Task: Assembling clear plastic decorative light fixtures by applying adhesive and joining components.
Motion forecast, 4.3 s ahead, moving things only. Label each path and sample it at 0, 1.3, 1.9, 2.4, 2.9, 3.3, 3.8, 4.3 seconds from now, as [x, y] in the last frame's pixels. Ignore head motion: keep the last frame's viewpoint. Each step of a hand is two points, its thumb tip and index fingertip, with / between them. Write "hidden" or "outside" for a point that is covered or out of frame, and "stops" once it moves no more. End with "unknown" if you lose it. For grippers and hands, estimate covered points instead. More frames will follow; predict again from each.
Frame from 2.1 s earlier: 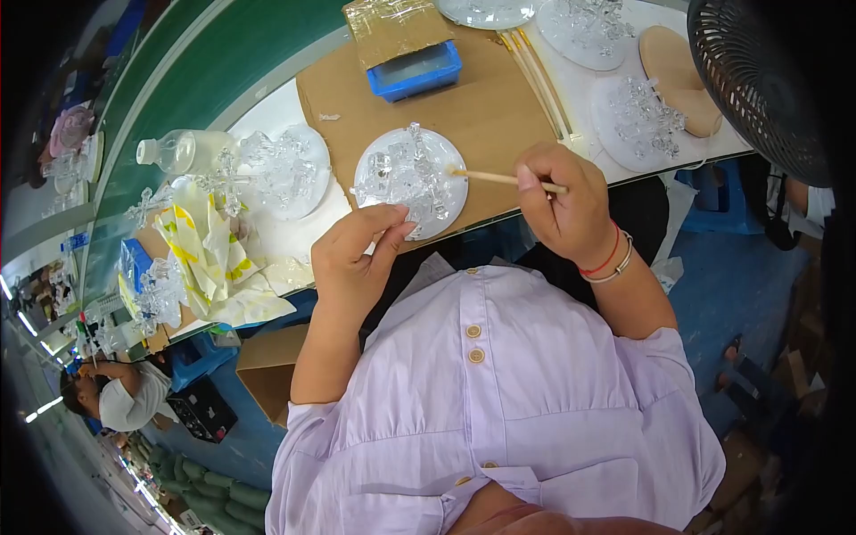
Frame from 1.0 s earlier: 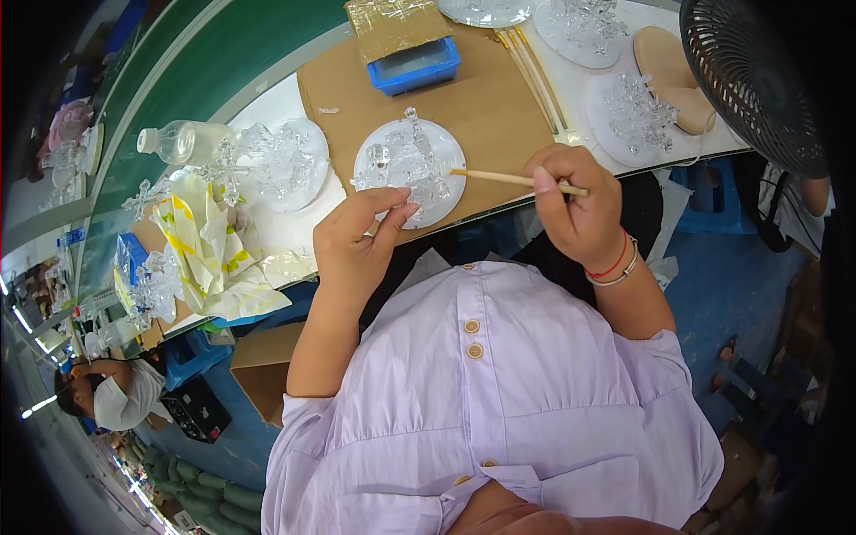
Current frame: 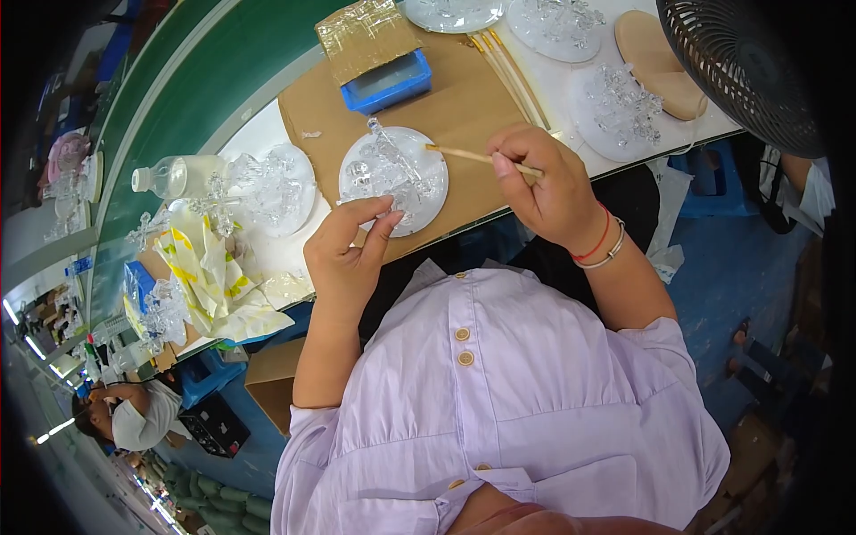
wooden glue brush: [484, 159] [492, 186] [495, 202] [492, 201] [490, 217] [482, 163] [535, 94] [510, 20]
clear cross ornament on white round base: hidden [391, 180] [395, 181] [393, 184] [391, 183] [389, 182] [409, 220] [216, 16]
right hand: [500, 160]/[504, 154] [509, 185]/[512, 184] [512, 197]/[513, 195] [508, 205]/[507, 199] [505, 216]/[502, 208] [494, 158]/[497, 155] [606, 116]/[606, 108] [564, 89]/[561, 53]

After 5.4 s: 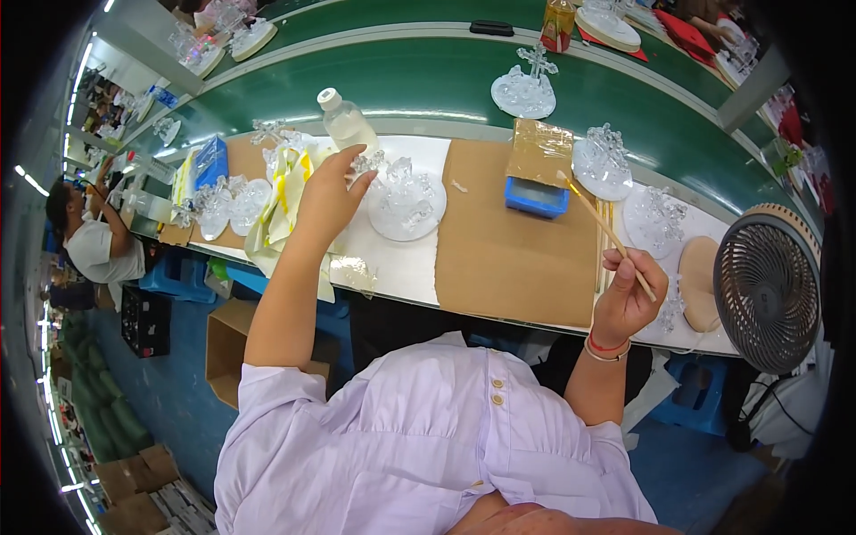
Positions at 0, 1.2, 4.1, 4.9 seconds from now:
wooden glue brush: [607, 230] [554, 194] [561, 194] [548, 292]
clear cross ornament on white round base: [403, 199] [472, 243] hidden [472, 243]
left hand: [371, 173]/[363, 150] [444, 231]/[437, 218] unknown
right hand: [621, 264]/[630, 250] [563, 192]/[573, 191] [573, 186]/[578, 191] [576, 294]/[574, 303]

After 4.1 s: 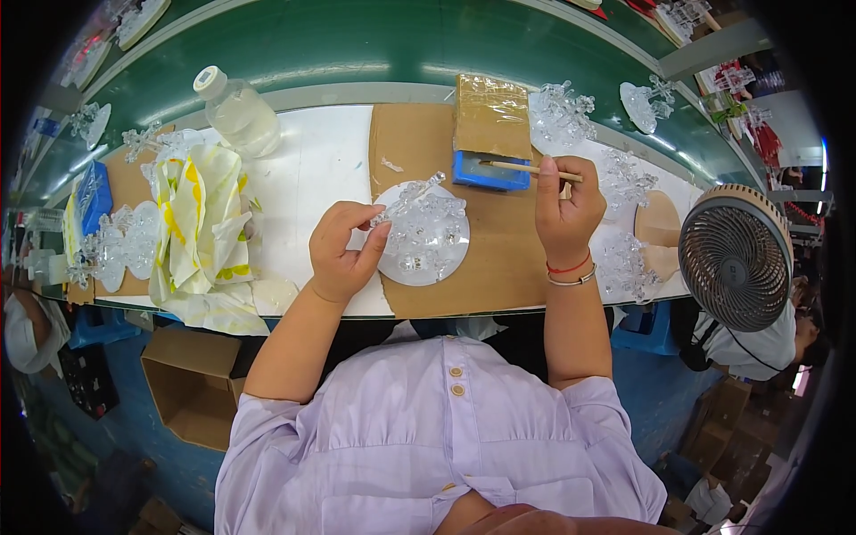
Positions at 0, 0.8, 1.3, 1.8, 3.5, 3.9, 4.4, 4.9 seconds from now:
wooden glue brush: [530, 170] [527, 288] [496, 286] [473, 262] [437, 266] [436, 276] [431, 246] [459, 217]
right hand: [545, 161]/[550, 166] [562, 291]/[554, 295] [512, 290]/[521, 301] [476, 271]/[488, 273] [458, 285]/[457, 283] [453, 305]/[453, 303] [442, 258]/[444, 254] [457, 209]/[474, 212]

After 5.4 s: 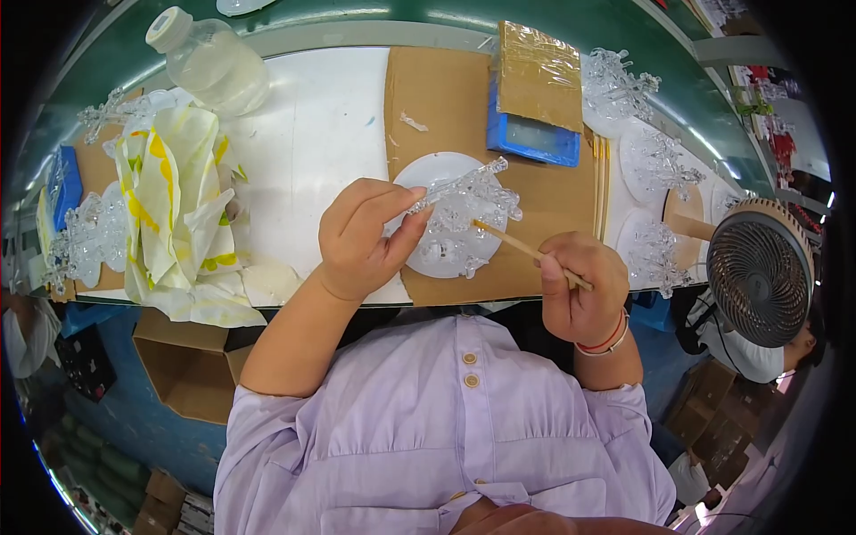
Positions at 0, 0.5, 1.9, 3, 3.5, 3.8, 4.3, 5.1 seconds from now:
wooden glue brush: [531, 251] [518, 244] [541, 227] [532, 241] [545, 225] [545, 228] [543, 219] [555, 194]
clear cross ornament on white round base: [243, 5] [243, 5] [243, 5] outside [436, 2] [357, 88] [365, 88] [365, 88]
left hand: [424, 203]/[417, 189] [419, 205]/[414, 191] [423, 203]/[416, 192] outside outside [335, 77]/[318, 44] [420, 202]/[430, 182] [413, 201]/[427, 186]
right hand: [536, 258]/[550, 260] [522, 249]/[537, 252] [556, 215]/[557, 228] [521, 238]/[540, 241] [541, 223]/[554, 221] [547, 224]/[554, 219] [548, 211]/[557, 210] [553, 196]/[561, 195]

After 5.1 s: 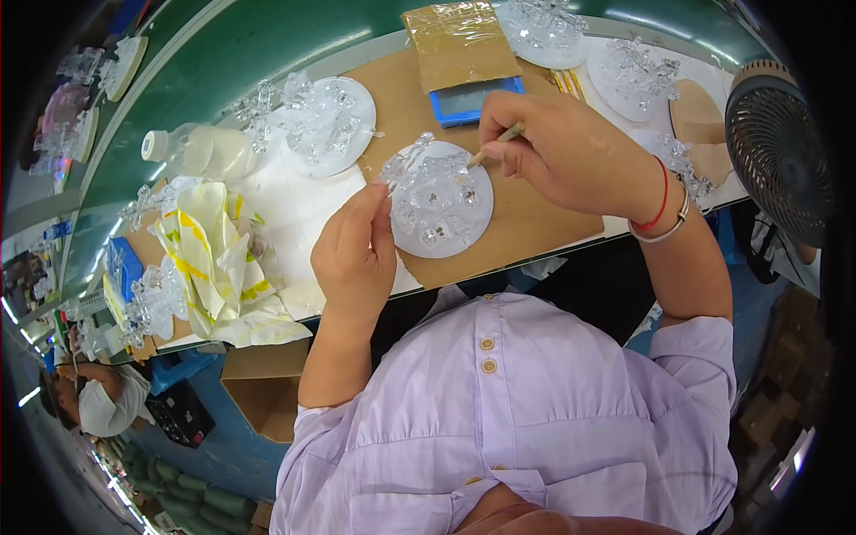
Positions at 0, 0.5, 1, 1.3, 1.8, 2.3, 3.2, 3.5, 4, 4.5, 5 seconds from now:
wooden glue brush: [495, 146] [533, 160] [533, 179] [533, 170] [559, 108] [583, 135] [533, 176] [534, 172] [542, 227] [530, 255] [540, 248]
left hand: [382, 200]/[380, 184] [376, 207]/[366, 192] [364, 204]/[354, 191] [366, 203]/[356, 189] [368, 202]/[357, 189] [367, 204]/[357, 190] [365, 201]/[355, 187] [362, 201]/[352, 185] [365, 200]/[353, 189] [369, 205]/[354, 194] [373, 214]/[353, 196]
right hand: [494, 148]/[502, 145] [548, 162]/[546, 160] [543, 187]/[544, 181] [545, 175]/[546, 173] [566, 113]/[569, 107] [607, 147]/[613, 136] [549, 180]/[554, 176] [547, 175]/[552, 173] [546, 230]/[556, 230] [541, 262]/[547, 262] [551, 253]/[558, 255]

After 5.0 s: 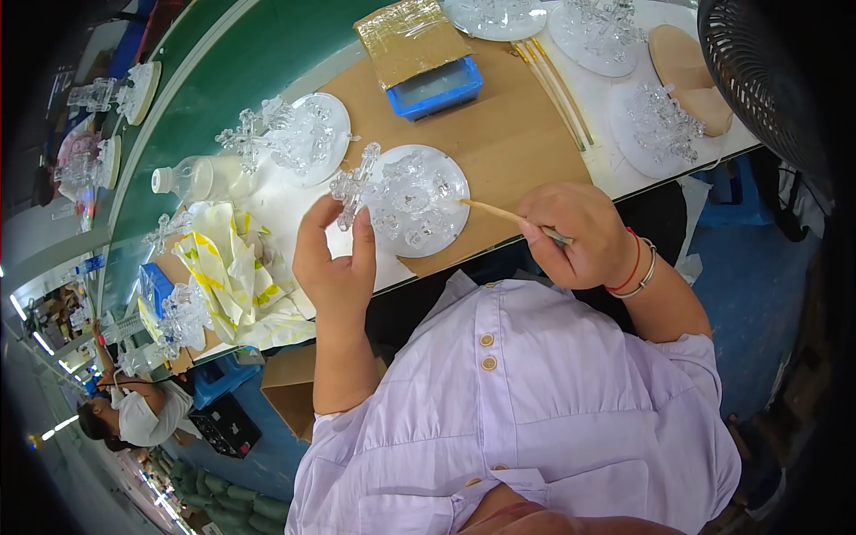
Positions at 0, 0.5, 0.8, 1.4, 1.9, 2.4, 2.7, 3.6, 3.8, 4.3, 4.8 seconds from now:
wooden glue brush: [515, 219] [506, 234] [504, 229] [539, 200] [530, 196] [519, 247] [527, 209] [575, 213] [554, 203] [552, 210] [543, 226]
clear cross ornament on white round base: [411, 201] [414, 201] [416, 201] [418, 201] [418, 202] [422, 208] [425, 211] [440, 191] [449, 191] stops
left hand: [355, 211]/[332, 197] [350, 189]/[346, 161] [346, 192]/[342, 163] [354, 208]/[339, 183] [351, 209]/[334, 185] [359, 217]/[339, 194] [368, 224]/[345, 202] [400, 213]/[366, 198] [411, 219]/[376, 204] [414, 222]/[376, 205] [418, 222]/[380, 205]
right hand: [529, 223]/[534, 224] [521, 237]/[524, 236] [512, 231]/[517, 234] [557, 206]/[559, 202] [547, 202]/[552, 199] [535, 250]/[537, 252] [541, 214]/[546, 210] [594, 224]/[595, 216] [572, 218]/[572, 208] [568, 218]/[572, 215] [558, 228]/[563, 229]

